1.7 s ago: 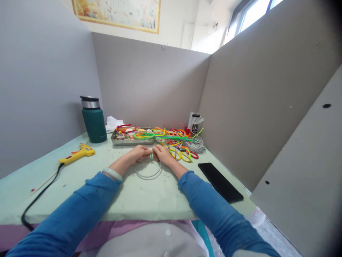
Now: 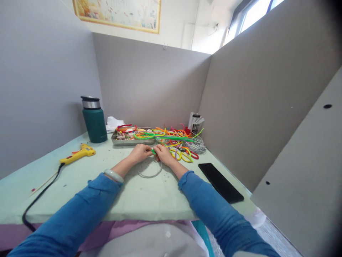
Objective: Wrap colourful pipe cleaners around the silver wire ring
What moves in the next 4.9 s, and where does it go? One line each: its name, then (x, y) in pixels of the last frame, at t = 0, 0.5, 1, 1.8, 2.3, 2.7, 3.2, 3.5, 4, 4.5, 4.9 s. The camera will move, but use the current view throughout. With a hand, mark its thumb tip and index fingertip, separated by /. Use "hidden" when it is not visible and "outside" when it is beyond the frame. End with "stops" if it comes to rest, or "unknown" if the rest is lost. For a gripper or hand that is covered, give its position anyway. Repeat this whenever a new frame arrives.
left hand: (153, 152)/(151, 155) (154, 151)/(149, 157) (155, 148)/(150, 155) (155, 148)/(150, 154) (153, 145)/(149, 151) (153, 145)/(152, 149) (153, 148)/(151, 147) (153, 148)/(151, 149) (153, 148)/(153, 148) (152, 149)/(154, 149) (153, 151)/(153, 151)

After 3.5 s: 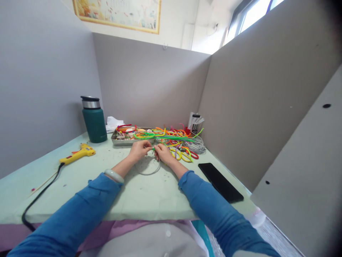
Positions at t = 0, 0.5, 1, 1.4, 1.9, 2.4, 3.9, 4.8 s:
silver wire ring: (148, 162) (148, 161) (148, 163) (148, 163) (149, 163) (149, 162) (145, 154) (149, 163)
left hand: (153, 148)/(151, 148) (153, 148)/(152, 148) (152, 149)/(154, 149) (153, 150)/(153, 151) (152, 150)/(153, 150) (152, 150)/(152, 150) (142, 142)/(141, 145) (155, 151)/(153, 153)

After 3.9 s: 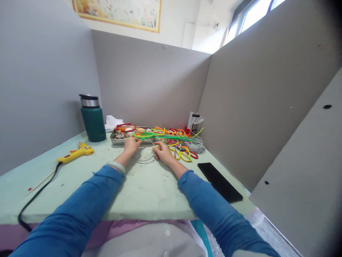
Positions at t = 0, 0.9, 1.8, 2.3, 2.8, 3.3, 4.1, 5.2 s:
silver wire ring: (145, 153) (149, 162) (148, 162) (148, 162) (148, 162) (148, 162) (148, 160) (147, 163)
short green pipe cleaner: (153, 141) (155, 147) (152, 149) (152, 150) (152, 149) (153, 147) (154, 146) (151, 149)
left hand: (142, 141)/(141, 144) (155, 149)/(153, 152) (152, 153)/(150, 152) (151, 153)/(150, 153) (151, 151)/(150, 151) (152, 149)/(150, 153) (153, 145)/(149, 149) (150, 148)/(146, 150)

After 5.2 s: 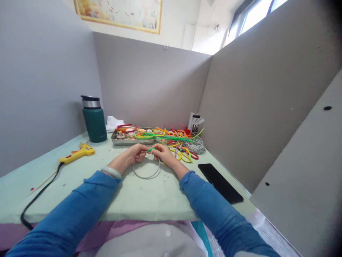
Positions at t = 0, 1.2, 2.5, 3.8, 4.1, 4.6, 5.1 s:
left hand: (150, 149)/(146, 151) (154, 152)/(152, 151) (154, 148)/(152, 152) stops
right hand: (152, 151)/(152, 150) (154, 148)/(155, 149) (155, 147)/(155, 148) (157, 143)/(156, 145) (157, 143)/(156, 146) stops

